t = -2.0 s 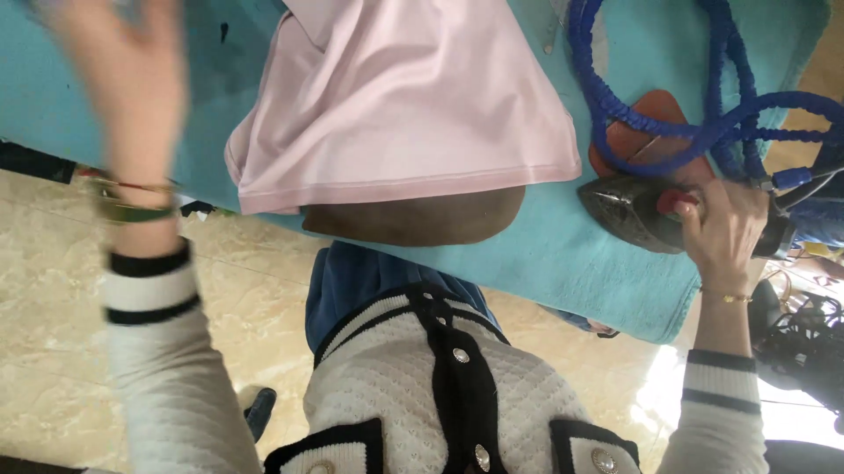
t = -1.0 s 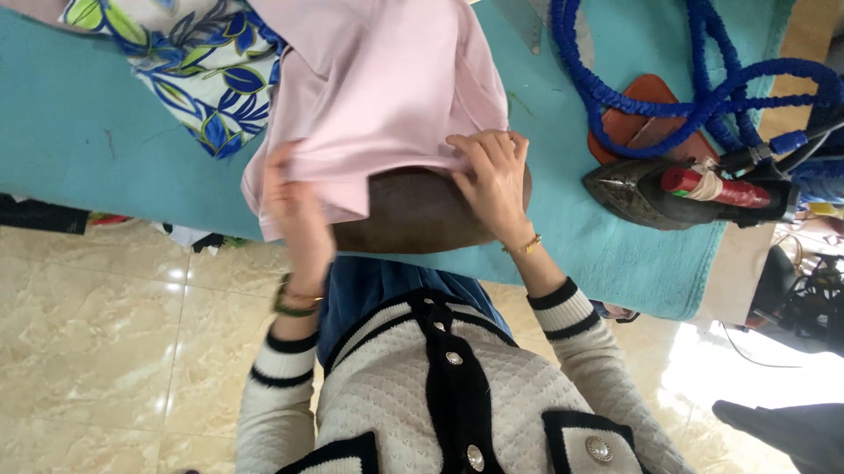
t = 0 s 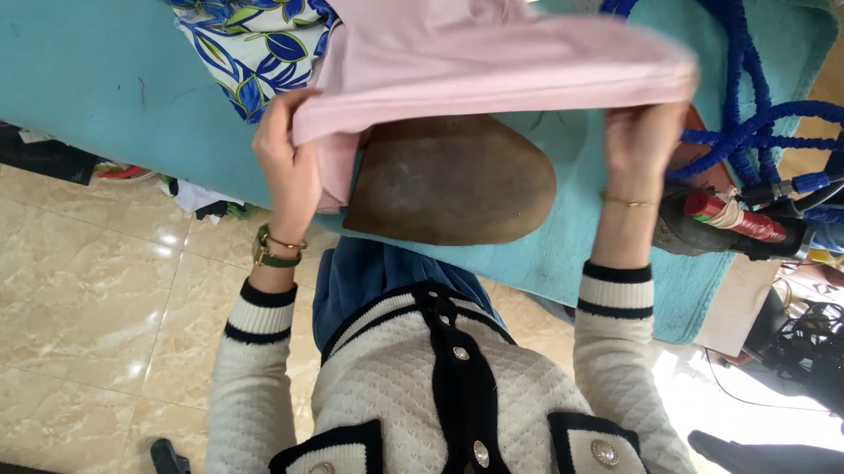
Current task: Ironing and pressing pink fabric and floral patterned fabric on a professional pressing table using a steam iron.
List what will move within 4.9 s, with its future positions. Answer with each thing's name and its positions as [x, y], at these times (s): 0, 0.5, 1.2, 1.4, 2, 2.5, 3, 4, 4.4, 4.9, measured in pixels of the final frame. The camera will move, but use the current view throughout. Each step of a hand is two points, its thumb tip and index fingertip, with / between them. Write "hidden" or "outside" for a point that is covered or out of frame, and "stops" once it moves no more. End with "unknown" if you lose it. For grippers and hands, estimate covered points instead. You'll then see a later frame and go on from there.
pink satin garment: [455, 66] [441, 110] stops
blue floral pressing cloth: [251, 53] [251, 53] [251, 53] [251, 53] [251, 53] [251, 53] [267, 42] [501, 303] [512, 236] [554, 272]
left hand: [308, 114]/[319, 101] [333, 176]/[364, 159] [425, 186]/[437, 157] [423, 129]/[428, 98] [416, 128]/[418, 80] [181, 1]/outside outside [403, 283]/[411, 268] [389, 198]/[395, 205] [480, 255]/[486, 211]
right hand: [593, 127]/[594, 118] [587, 178]/[586, 162] [535, 155]/[532, 134] [511, 117]/[511, 123] [512, 104]/[512, 107] [586, 214]/[575, 213] [556, 234]/[551, 227] [617, 330]/[611, 329] [624, 197]/[620, 199] [613, 280]/[611, 273]

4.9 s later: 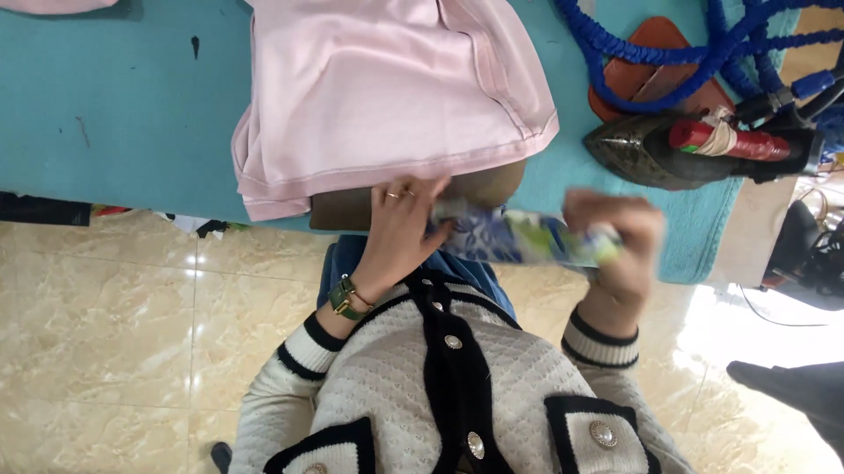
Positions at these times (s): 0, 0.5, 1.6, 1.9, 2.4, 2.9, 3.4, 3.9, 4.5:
blue floral pressing cloth: [521, 237] [448, 193] [409, 138] stops
steam iron with red handle: [694, 150] [694, 150] [681, 155] [549, 185] [368, 180] [414, 179] [516, 164] [377, 167] [517, 159]
left hand: [449, 231]/[444, 184] [336, 167]/[333, 153] [317, 203]/[288, 165] [312, 201]/[287, 168] [255, 204]/[250, 175] [259, 197]/[263, 168] [296, 194]/[302, 164] [254, 192]/[261, 158] [333, 187]/[334, 163]
right hand: [576, 237]/[574, 231] [593, 122]/[594, 120] [665, 164]/[706, 115] [541, 183]/[562, 147] [317, 223]/[336, 177] [365, 213]/[387, 175] [482, 193]/[513, 159] [291, 210]/[327, 166] [475, 192]/[504, 151]

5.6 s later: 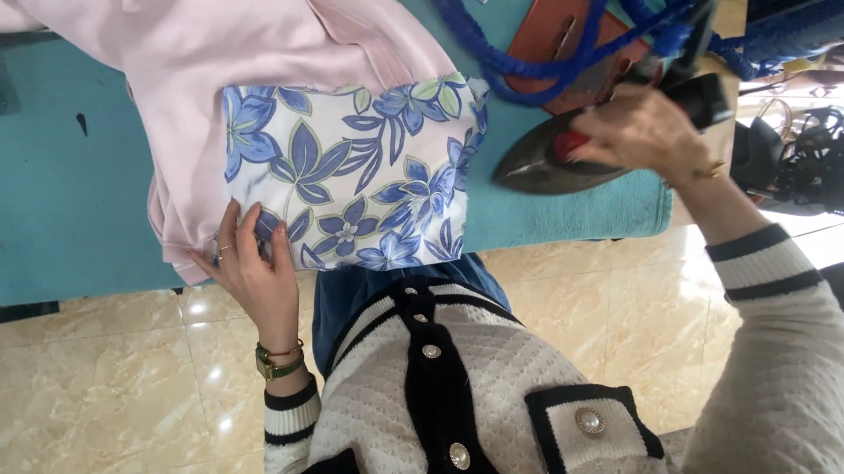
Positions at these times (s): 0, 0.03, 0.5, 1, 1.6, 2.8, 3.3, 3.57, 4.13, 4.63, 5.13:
pink satin garment: [257, 63] [257, 63] [257, 63] [257, 63] [290, 125] [205, 130] [229, 68] [259, 104] [280, 134] [265, 131] [259, 125]
blue floral pressing cloth: [353, 174] [353, 174] [342, 170] [213, 157] outside stops
steam iron with red handle: [596, 142] [603, 137] [619, 106] [611, 110] stops
left hand: [280, 223]/[260, 209] [277, 223]/[263, 212] [168, 202]/[166, 206] outside [349, 224]/[317, 192] outside [116, 122]/[100, 139] [192, 181]/[202, 170] [259, 257]/[269, 246] [320, 175]/[298, 123] [306, 191]/[274, 135]
right hand: [568, 154]/[582, 129] [579, 144]/[594, 122] [614, 110]/[626, 79] [452, 152]/[441, 122] [443, 110]/[432, 105] [393, 20]/[373, 25] outside [455, 60]/[439, 54] [470, 124]/[455, 130] [392, 162]/[368, 132] [373, 152]/[359, 107]

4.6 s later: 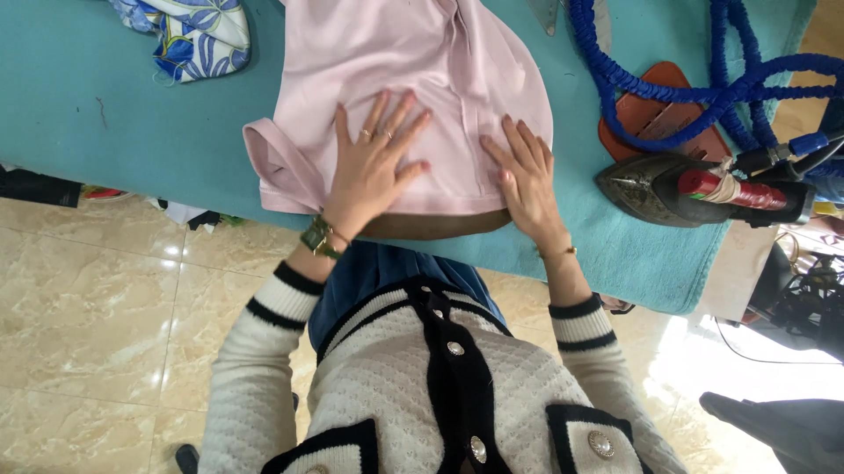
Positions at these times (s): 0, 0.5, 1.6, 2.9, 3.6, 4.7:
pink satin garment: [406, 108] [409, 102] [391, 71] stops
blue floral pressing cloth: [191, 37] [191, 37] hidden [467, 186] [457, 166] [457, 166]
steam iron with red handle: [699, 194] [699, 194] [699, 194] [699, 194] [686, 194] [505, 160]
left hand: [429, 163]/[428, 112] [411, 173]/[407, 115] unknown
right hand: [505, 172]/[485, 140] [485, 158]/[485, 116] [511, 216]/[500, 172] [576, 124]/[605, 86] [680, 197]/[707, 163] [488, 166]/[520, 134]

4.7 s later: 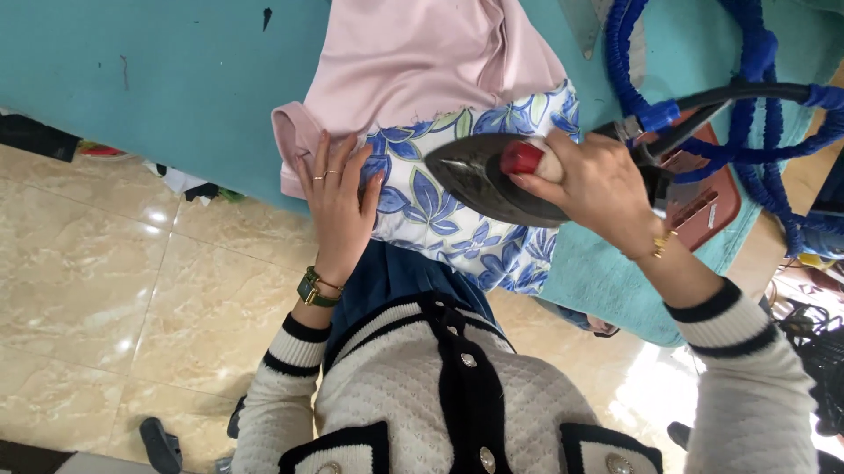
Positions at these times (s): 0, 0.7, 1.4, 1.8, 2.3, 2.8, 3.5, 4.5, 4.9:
pink satin garment: [422, 72] [422, 72] [422, 72] [422, 72] [422, 72] [422, 72] [422, 72] [422, 72] [446, 120]
blue floral pressing cloth: [462, 198] [462, 198] [462, 198] [462, 198] [462, 198] [462, 198] [484, 194] outside outside
steam iron with red handle: [534, 178] [456, 224] [533, 219] [525, 175] [530, 188] [677, 243] [707, 237] [718, 237] [718, 237]
left hand: [383, 171]/[371, 148] [353, 163]/[350, 141] [380, 178]/[381, 164] [397, 194]/[396, 180] [415, 209]/[400, 174] [400, 193]/[384, 173] [396, 179]/[381, 190] [395, 211]/[405, 188] [366, 179]/[373, 165]
right hand: [516, 182]/[551, 154] [404, 263]/[442, 237] [504, 236]/[549, 216] [499, 177]/[545, 158] [504, 218]/[545, 178] [666, 241]/[691, 219] [679, 242]/[746, 208] [544, 218]/[562, 192] [491, 228]/[515, 188]

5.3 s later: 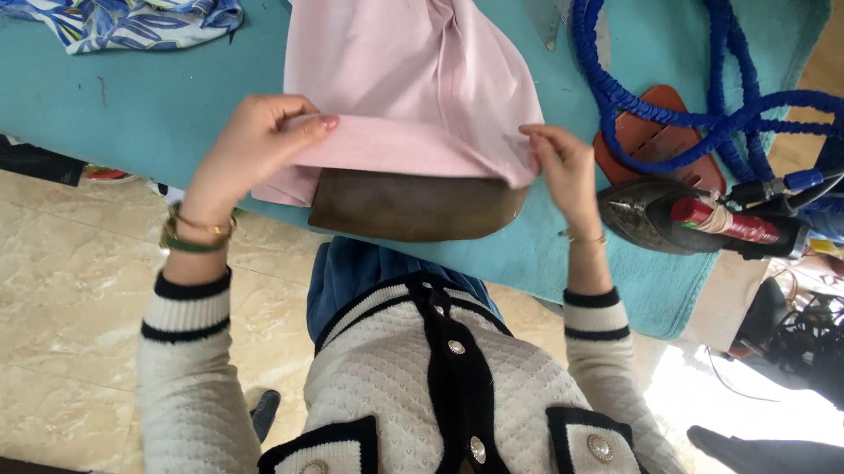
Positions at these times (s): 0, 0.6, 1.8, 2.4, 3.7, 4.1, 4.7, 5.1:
pink satin garment: [402, 99] [402, 91] [374, 61] [271, 29] [391, 1] [404, 49] [390, 109] [391, 108]
left hand: [331, 128]/[327, 146] [321, 96]/[311, 118] [253, 24]/[253, 18] outside outside unknown
right hand: [530, 135]/[518, 133] [494, 166]/[475, 148] [506, 134]/[505, 121] [555, 47]/[542, 69] [645, 14]/[645, 25] [602, 130]/[603, 139] [559, 161]/[581, 142] [598, 179]/[630, 158]

